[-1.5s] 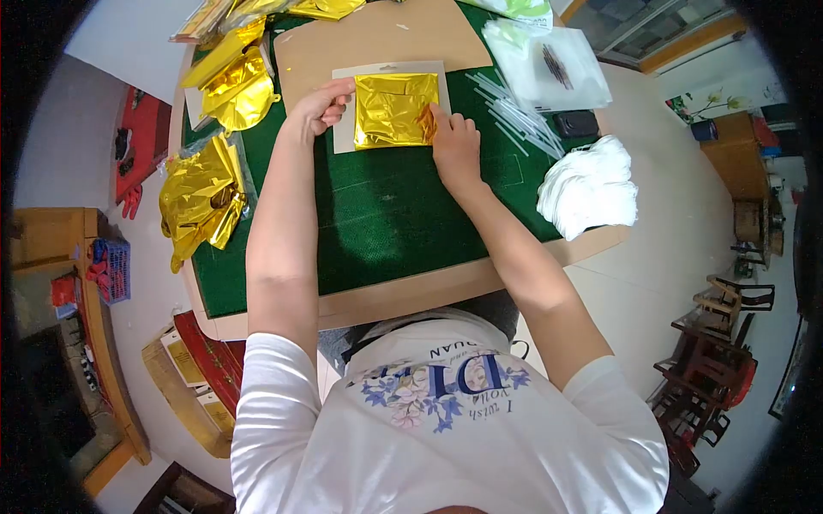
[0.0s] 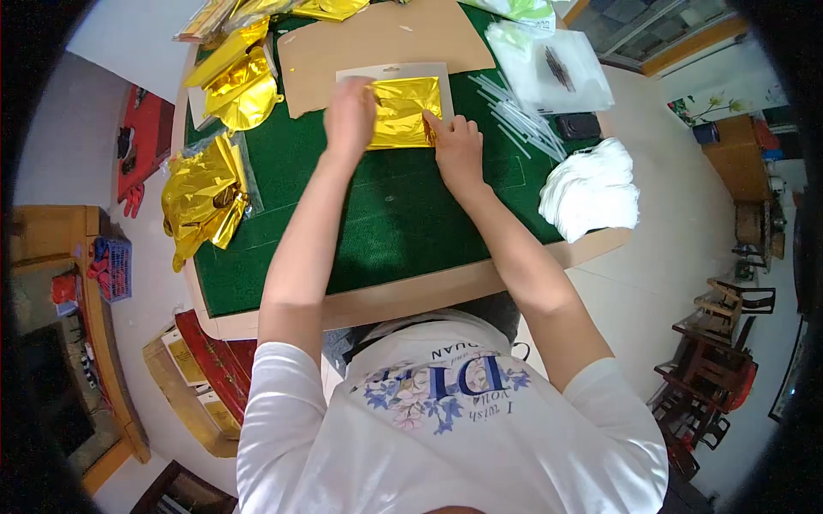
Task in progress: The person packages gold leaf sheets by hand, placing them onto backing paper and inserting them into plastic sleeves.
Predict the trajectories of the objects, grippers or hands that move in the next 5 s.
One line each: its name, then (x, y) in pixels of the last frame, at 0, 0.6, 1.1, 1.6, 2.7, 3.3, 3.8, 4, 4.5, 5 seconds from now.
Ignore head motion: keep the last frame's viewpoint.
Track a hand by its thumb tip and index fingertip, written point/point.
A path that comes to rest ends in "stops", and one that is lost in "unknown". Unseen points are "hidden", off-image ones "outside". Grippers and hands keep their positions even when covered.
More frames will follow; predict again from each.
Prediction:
folded gold foil sheet: (403, 112) (398, 114) (399, 114) (394, 116) (408, 187) (413, 187) stops
tan backing card with hang slot: (395, 105) (395, 105) (395, 105) (391, 107) (401, 178) (405, 176) (415, 140) (446, 76) (532, 224) (480, 262)
left hand: (375, 91)/(369, 82) (399, 119)/(388, 91) (393, 115)/(370, 89) (339, 127)/(332, 114) (367, 205)/(348, 181) (419, 200)/(402, 164) (418, 200)/(402, 162) unknown
right hand: (443, 135)/(427, 114) (409, 114)/(413, 89) (408, 114)/(418, 86) (408, 114)/(417, 85) (425, 188)/(427, 154) (426, 139)/(424, 115) (418, 96)/(421, 91) (494, 57)/(498, 60) (538, 262)/(539, 268) (495, 302)/(499, 315)

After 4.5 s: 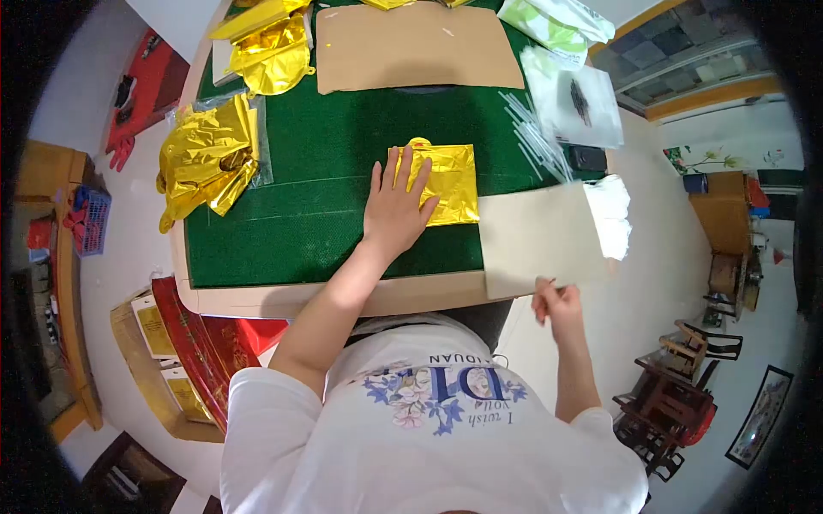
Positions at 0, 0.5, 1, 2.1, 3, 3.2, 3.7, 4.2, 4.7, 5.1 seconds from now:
tan backing card with hang slot: (541, 242) (489, 270) (460, 215) (556, 130) (493, 88) (493, 88) (493, 88) (488, 86) (476, 83) (472, 82)
right hand: (540, 278)/(539, 283) (495, 311)/(496, 323) (470, 248)/(467, 264) (575, 173)/(569, 181) (485, 195)/(484, 189) (451, 184)/(450, 158) (448, 181)/(454, 150) (536, 102)/(554, 98) (509, 102)/(527, 102) (508, 101)/(531, 100)

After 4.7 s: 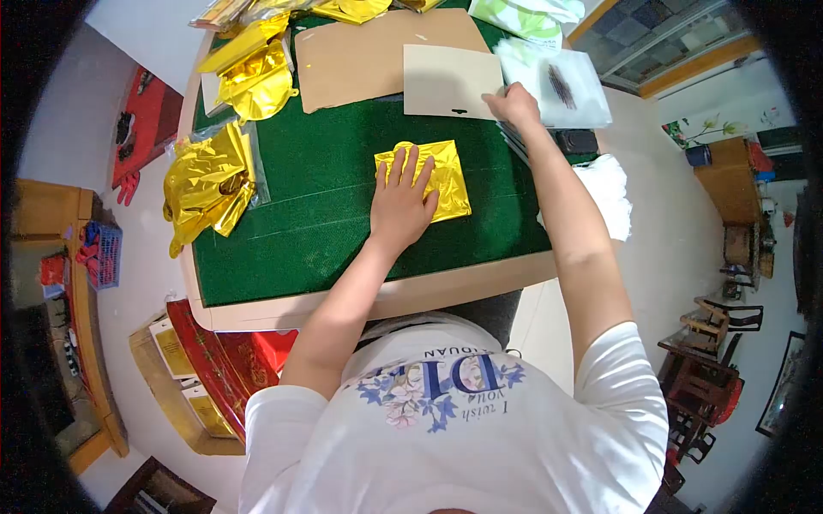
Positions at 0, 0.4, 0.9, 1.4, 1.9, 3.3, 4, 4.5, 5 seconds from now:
tan backing card with hang slot: (454, 82) (450, 82) (410, 119) (427, 97) (424, 131) (449, 175) (441, 193) (427, 165) (423, 161)
right hand: (489, 96)/(507, 94) (488, 95)/(511, 91) (457, 121)/(473, 123) (464, 126)/(470, 126) (469, 149)/(469, 144) (480, 207)/(481, 207) (484, 214)/(488, 216) (478, 158)/(480, 162) (471, 155)/(473, 152)

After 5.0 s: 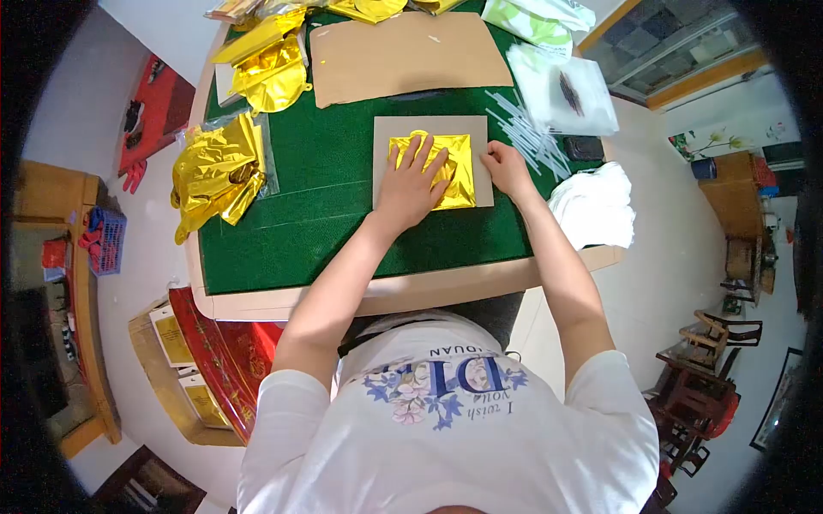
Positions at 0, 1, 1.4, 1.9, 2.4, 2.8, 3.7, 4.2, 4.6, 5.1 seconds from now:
folded gold foil sheet: (432, 171) (437, 208) (436, 204) (438, 183) (438, 189) (438, 190) (431, 188) stops
tan backing card with hang slot: (432, 161) (427, 198) (424, 197) stops
left hand: (445, 181)/(443, 150) (393, 225)/(386, 218) (378, 162)/(368, 153) (374, 217)/(366, 228) (398, 158)/(390, 149) (387, 157)/(383, 149) (382, 163)/(380, 147) (415, 193)/(400, 161) (380, 168)/(381, 153) (383, 158)/(380, 155)
right hand: (479, 156)/(481, 154) (486, 168)/(481, 154) (497, 174)/(489, 162) (498, 198)/(493, 187) (438, 171)/(430, 150) (423, 173)/(415, 151) (429, 180)/(424, 152) stops

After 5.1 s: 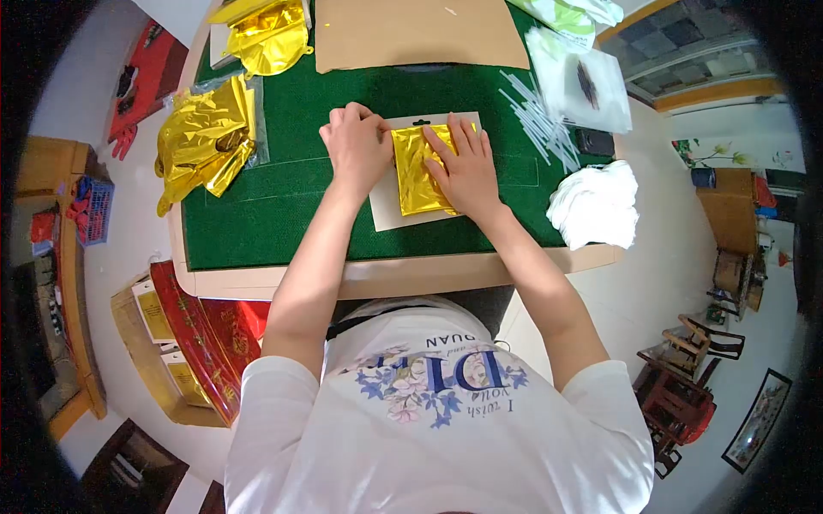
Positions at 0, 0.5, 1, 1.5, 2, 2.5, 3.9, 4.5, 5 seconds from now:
left hand: (386, 131)/(382, 128) (397, 131)/(386, 135) (395, 137)/(386, 130) (429, 170)/(410, 134) (422, 169)/(400, 129) (437, 176)/(430, 138) (451, 195)/(446, 150) (449, 189)/(443, 149) (446, 209)/(450, 170)

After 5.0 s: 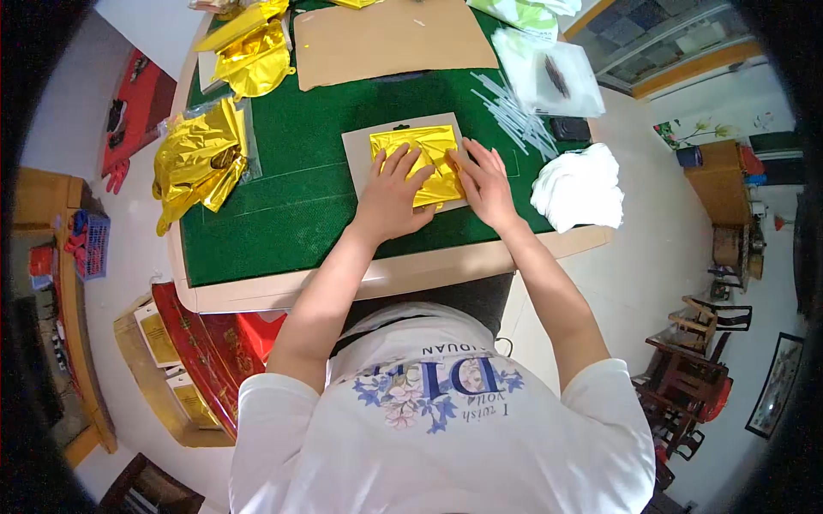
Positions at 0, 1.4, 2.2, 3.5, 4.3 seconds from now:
folded gold foil sheet: (418, 168) (420, 159) (422, 162) (422, 162) (401, 123)
tan backing card with hang slot: (405, 166) (405, 167) (413, 166) (411, 167) (390, 125)
left hand: (431, 205)/(432, 167) (420, 194)/(430, 157) (430, 199)/(431, 158) (362, 100)/(367, 84) (362, 174)/(343, 134)
right hand: (464, 174)/(453, 153) (464, 204)/(437, 185) (496, 197)/(486, 178) (461, 217)/(452, 174) (431, 165)/(444, 127)

